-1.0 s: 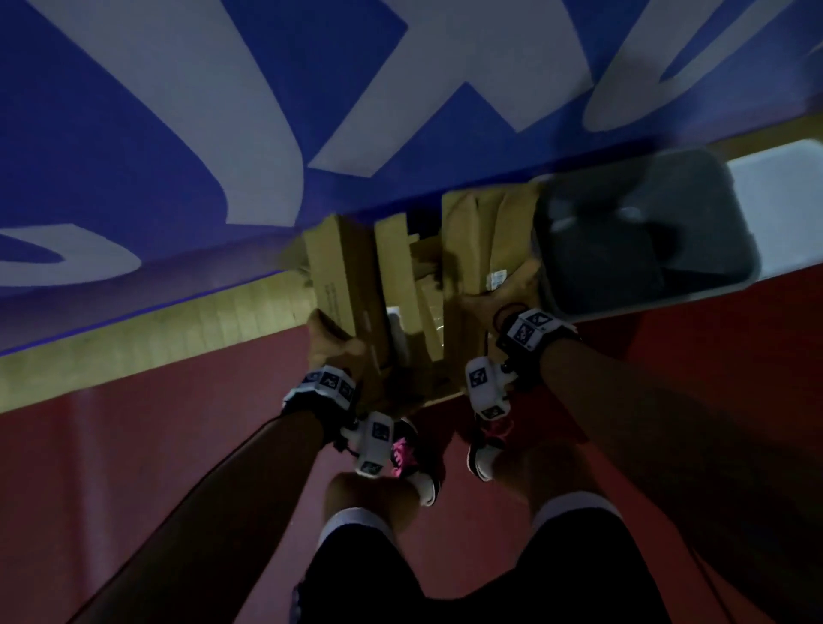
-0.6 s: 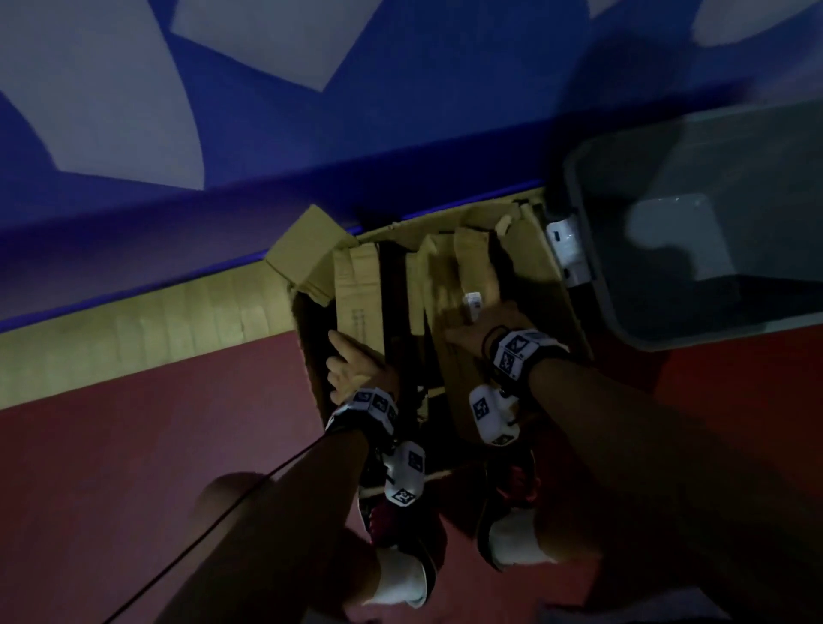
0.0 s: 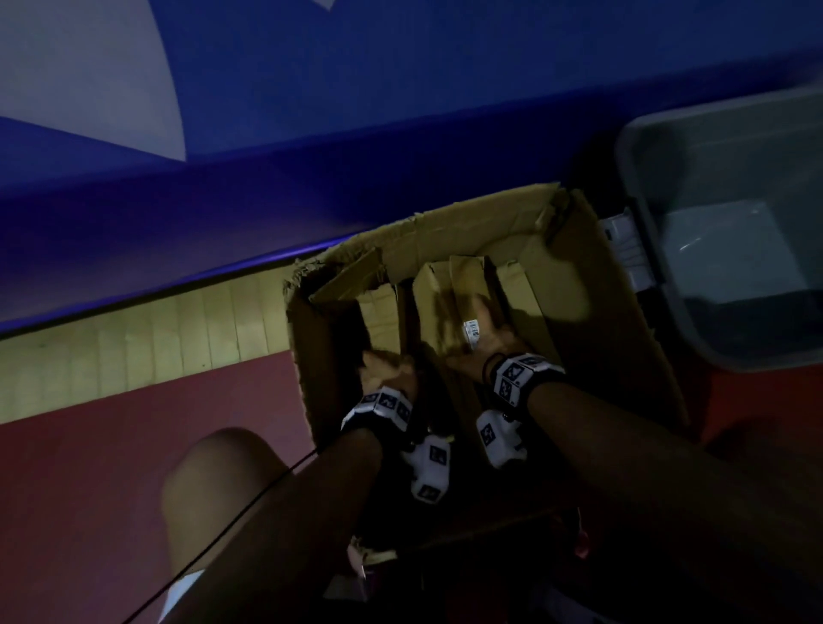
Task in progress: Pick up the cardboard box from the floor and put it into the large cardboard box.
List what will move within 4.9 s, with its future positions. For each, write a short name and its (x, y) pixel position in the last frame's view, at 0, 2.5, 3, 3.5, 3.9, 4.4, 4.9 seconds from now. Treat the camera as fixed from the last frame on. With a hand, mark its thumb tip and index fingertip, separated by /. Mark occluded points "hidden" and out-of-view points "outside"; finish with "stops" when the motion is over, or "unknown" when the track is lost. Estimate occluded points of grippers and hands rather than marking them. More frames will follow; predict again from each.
narrow brown cardboard box: (383, 335) (389, 339) (394, 398) hidden hidden hidden hidden
right hand: (444, 358)/(479, 295) (416, 382)/(416, 356) unknown

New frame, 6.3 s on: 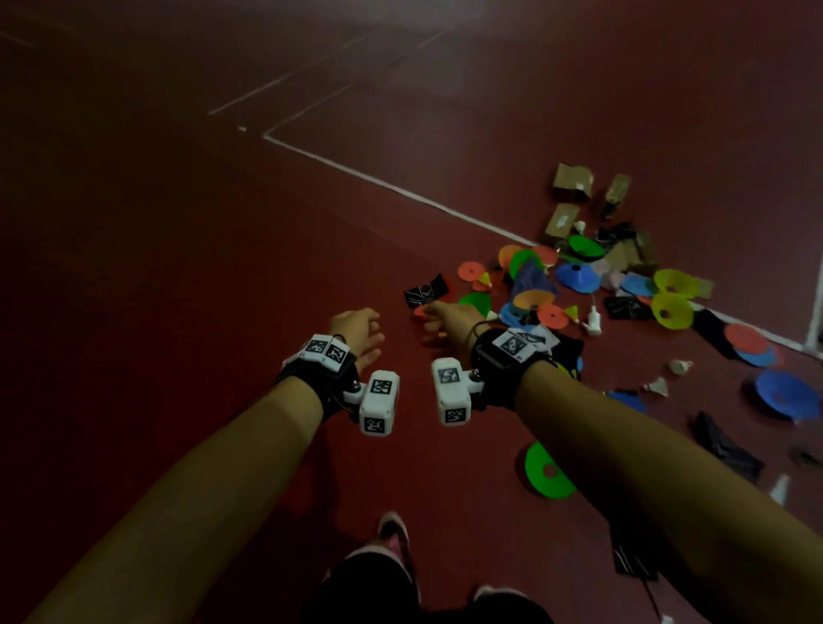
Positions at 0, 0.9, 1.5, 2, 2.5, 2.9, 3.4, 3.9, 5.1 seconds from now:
flattened cardboard box with barcode label: (572, 181) (572, 181) (572, 181) (572, 181) (572, 181) (572, 181) (572, 181) (578, 185) (615, 152)
left hand: (378, 313)/(382, 315) (408, 102)/(411, 106) (462, 64)/(464, 68) (525, 36)/(526, 39) (572, 30)/(574, 26) (586, 64)/(586, 65) (589, 131)/(589, 130) (599, 144)/(599, 145) (606, 145)/(606, 141)
right hand: (422, 308)/(421, 318) (439, 103)/(437, 106) (481, 57)/(481, 67) (547, 61)/(546, 65) (587, 43)/(588, 48) (594, 73)/(595, 80) (572, 158)/(574, 155) (572, 179)/(571, 187) (611, 174)/(613, 182)

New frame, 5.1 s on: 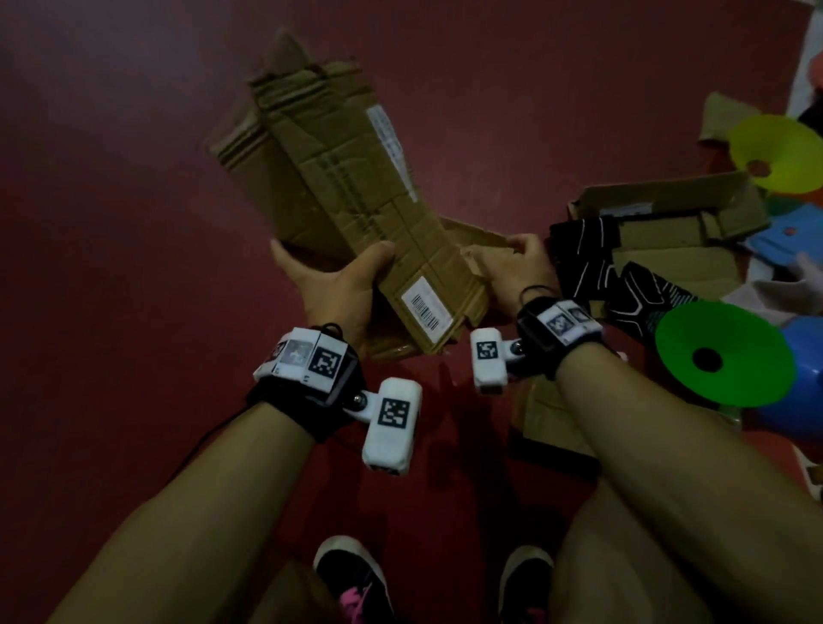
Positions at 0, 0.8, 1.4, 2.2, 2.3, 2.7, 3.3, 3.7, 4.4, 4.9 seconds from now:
flattened cardboard box with barcode label: (347, 212) (327, 240) hidden hidden hidden hidden hidden hidden hidden hidden
long cardboard box with printed symbols: (473, 251) (447, 249) outside hidden hidden hidden hidden hidden hidden hidden
left hand: (390, 244)/(281, 241) (365, 269)/(254, 257) unknown
right hand: (477, 243)/(502, 240) (468, 294)/(490, 269) unknown

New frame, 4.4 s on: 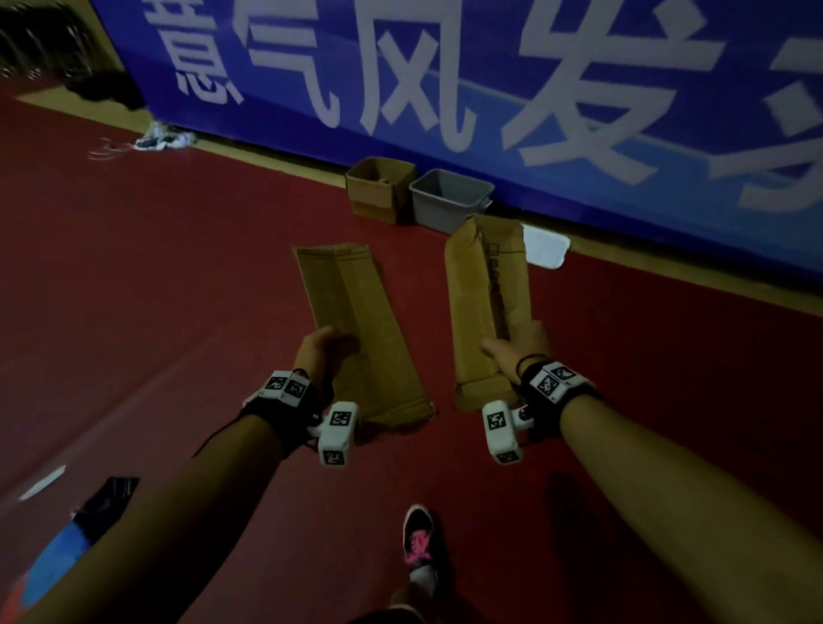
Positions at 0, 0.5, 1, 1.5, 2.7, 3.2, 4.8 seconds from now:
flattened cardboard box with barcode label: (363, 335) (393, 172) (367, 110) (349, 89) (361, 90) (373, 152) (381, 177)
long cardboard box with printed symbols: (489, 309) (437, 179) (397, 122) (388, 92) (380, 105) (388, 140) (393, 174)
left hand: (344, 329)/(361, 341) (378, 173)/(390, 179) (351, 113)/(359, 109) (338, 93)/(344, 89) (362, 88)/(362, 96) (372, 145)/(367, 158) (375, 174)/(370, 178)
right hand: (473, 336)/(517, 326) (429, 194)/(451, 201) (396, 125)/(410, 137) (388, 94)/(395, 103) (374, 103)/(384, 112) (384, 138)/(396, 143) (391, 174)/(396, 179)

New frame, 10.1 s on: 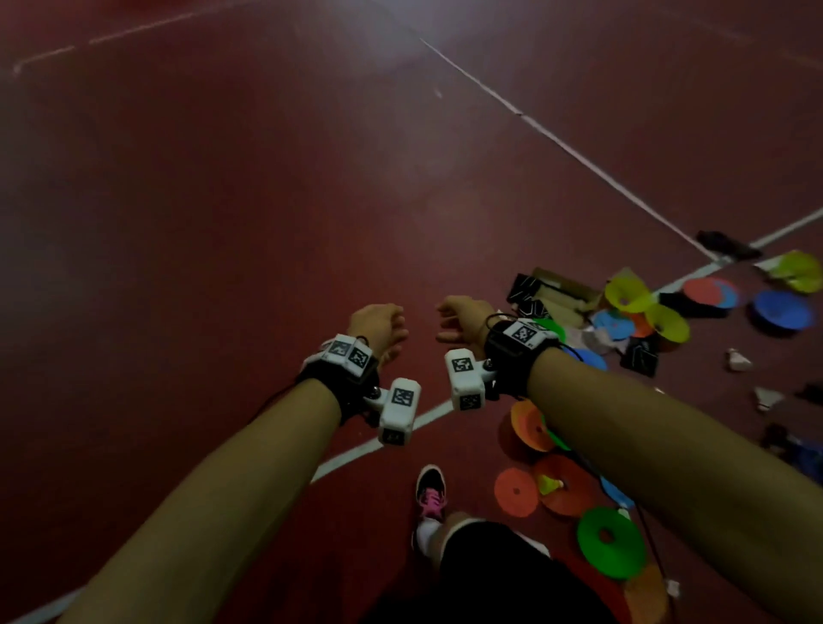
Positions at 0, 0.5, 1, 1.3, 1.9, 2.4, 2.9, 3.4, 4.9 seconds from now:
long taped cardboard box with white labels: (487, 330) (487, 330) (487, 330) (487, 330) (487, 330) (487, 330) (496, 340) (499, 352) (600, 238)
left hand: (398, 310)/(405, 311) (390, 195)/(401, 194) (504, 137)/(505, 134) (543, 143)/(545, 140) (595, 171)/(593, 183) (562, 229)/(561, 237) (547, 299)/(547, 303) (554, 304)/(558, 310) (588, 233)/(606, 221)
right hand: (434, 307)/(434, 315) (439, 189)/(438, 199) (530, 179)/(527, 190) (552, 198)/(552, 217) (570, 211)/(564, 211) (511, 260)/(498, 277) (515, 300)/(500, 331) (513, 318)/(498, 343) (561, 273)/(563, 279)

